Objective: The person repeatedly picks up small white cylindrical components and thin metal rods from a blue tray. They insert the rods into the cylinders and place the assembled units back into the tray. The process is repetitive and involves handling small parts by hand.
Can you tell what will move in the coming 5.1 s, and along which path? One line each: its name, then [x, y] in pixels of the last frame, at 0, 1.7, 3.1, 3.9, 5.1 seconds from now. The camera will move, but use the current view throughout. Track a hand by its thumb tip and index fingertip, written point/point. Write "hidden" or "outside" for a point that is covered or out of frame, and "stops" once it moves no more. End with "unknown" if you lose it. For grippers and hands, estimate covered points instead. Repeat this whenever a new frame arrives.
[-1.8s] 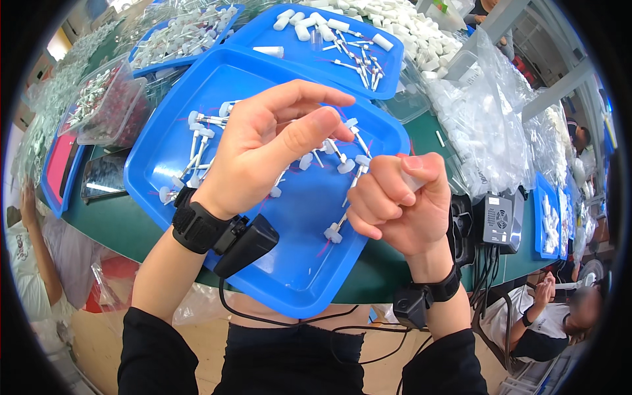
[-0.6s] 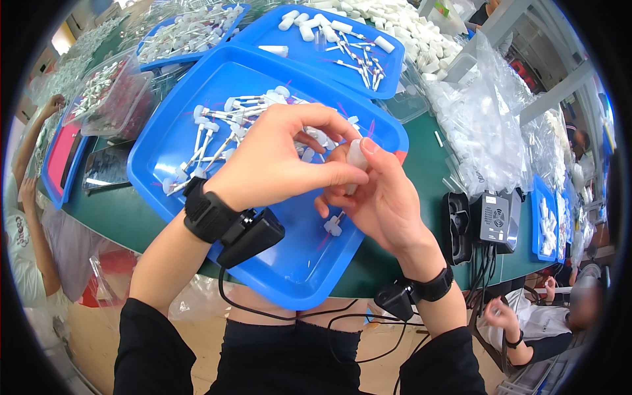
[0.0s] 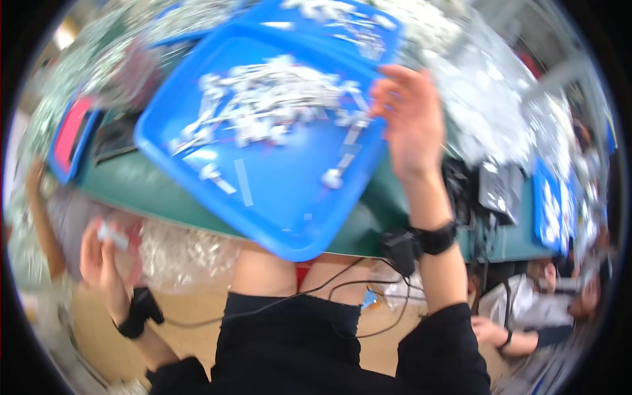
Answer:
thin rod with grey cap: hidden [358, 50] [312, 67] [308, 62] [302, 56]
left hand: [107, 239]/[100, 220] [70, 131]/[108, 109] [272, 47]/[285, 42] [267, 53]/[274, 40] [246, 45]/[259, 31]
right hand: [429, 73]/[382, 73] [366, 68]/[366, 60] [353, 90]/[348, 83] [353, 93]/[344, 83] [357, 100]/[343, 85]

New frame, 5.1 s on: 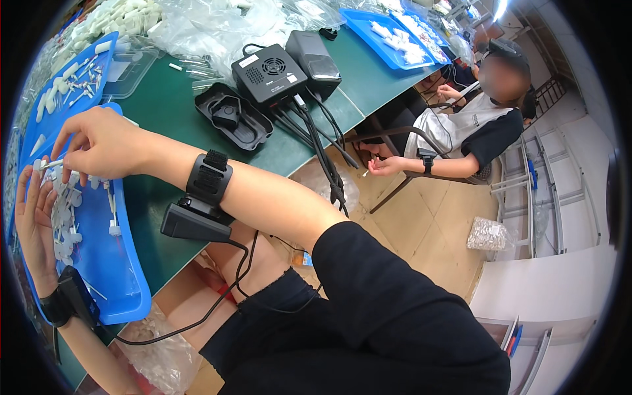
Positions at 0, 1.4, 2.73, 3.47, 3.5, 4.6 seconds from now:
left hand: [30, 192]/[32, 167] [30, 201]/[34, 180] [28, 199]/[30, 180] [31, 182]/[33, 170] [31, 182]/[33, 170] [44, 167]/[44, 165]
right hand: [76, 164]/[66, 163] [74, 170]/[78, 170] [74, 173]/[78, 172] [66, 168]/[76, 171] [66, 168]/[76, 171] [67, 179]/[77, 167]

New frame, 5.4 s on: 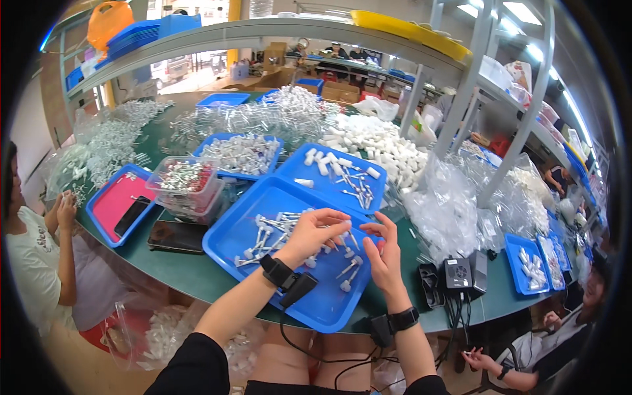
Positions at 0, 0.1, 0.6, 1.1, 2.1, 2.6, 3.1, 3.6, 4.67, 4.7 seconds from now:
thin rod with grey cap: [352, 237] [349, 237] [330, 226] [328, 223] [327, 222] [328, 220] [333, 221] [337, 214] [348, 216] [348, 217]
left hand: [347, 226]/[348, 220] [345, 225]/[345, 219] [327, 212]/[330, 213] [323, 208]/[326, 208] [324, 202]/[329, 206] [323, 202]/[327, 201] [330, 208]/[336, 211] [325, 201]/[335, 197] [340, 218]/[341, 206] [340, 220]/[341, 207]
right hand: [366, 239]/[375, 217] [365, 239]/[373, 217] [364, 229]/[362, 228] [370, 236]/[365, 231] [372, 243]/[364, 240] [371, 242]/[362, 239] [382, 241]/[382, 223] [389, 207]/[382, 214] [357, 223]/[347, 230] [358, 223]/[347, 231]

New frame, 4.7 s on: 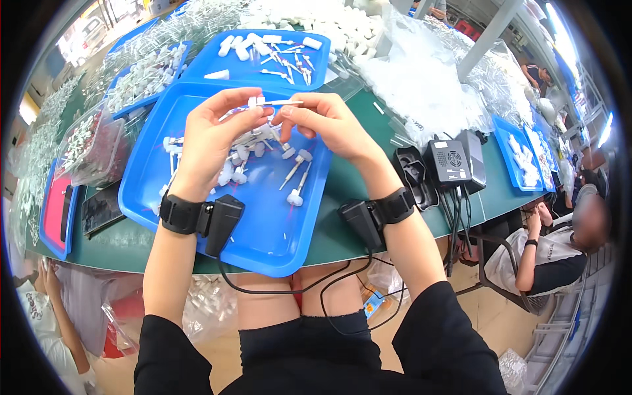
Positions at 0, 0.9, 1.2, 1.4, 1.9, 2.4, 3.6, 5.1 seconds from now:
thin rod with grey cap: [273, 102] [270, 104] [270, 105] [275, 104] hidden hidden [282, 106] [287, 127]
white plastic cylinder: [312, 43] [312, 43] [314, 46] [322, 28] hidden hidden [329, 105] [306, 126]
left hand: [259, 109]/[261, 92] [254, 114]/[255, 98] [259, 114]/[259, 99] [267, 115]/[265, 99] [259, 101]/[260, 86] [260, 102]/[261, 89] [267, 117]/[269, 103] [278, 138]/[283, 115]
right hand: [288, 108]/[277, 122] [322, 37]/[316, 35] [317, 46]/[319, 40] [333, 32]/[330, 25] [326, 277]/[326, 272] [299, 318]/[292, 306] [327, 117]/[323, 94] [313, 138]/[310, 118]

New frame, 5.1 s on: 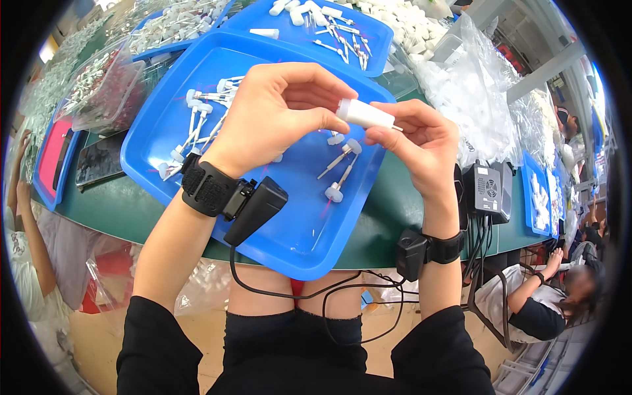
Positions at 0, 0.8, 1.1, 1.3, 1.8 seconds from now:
thin rod with grey cap: [348, 111] [291, 63] [295, 75] [300, 78] hidden
white plastic cylinder: [369, 116] [314, 63] [319, 72] [323, 77] [276, 58]
left hand: [335, 120]/[346, 95] [309, 67]/[299, 47] [309, 86]/[306, 66] [306, 85]/[305, 67] [259, 68]/[262, 55]
right hand: [374, 131]/[374, 108] [357, 30]/[354, 21] [394, 44]/[399, 39] [404, 64]/[415, 67] [375, 52]/[387, 46]

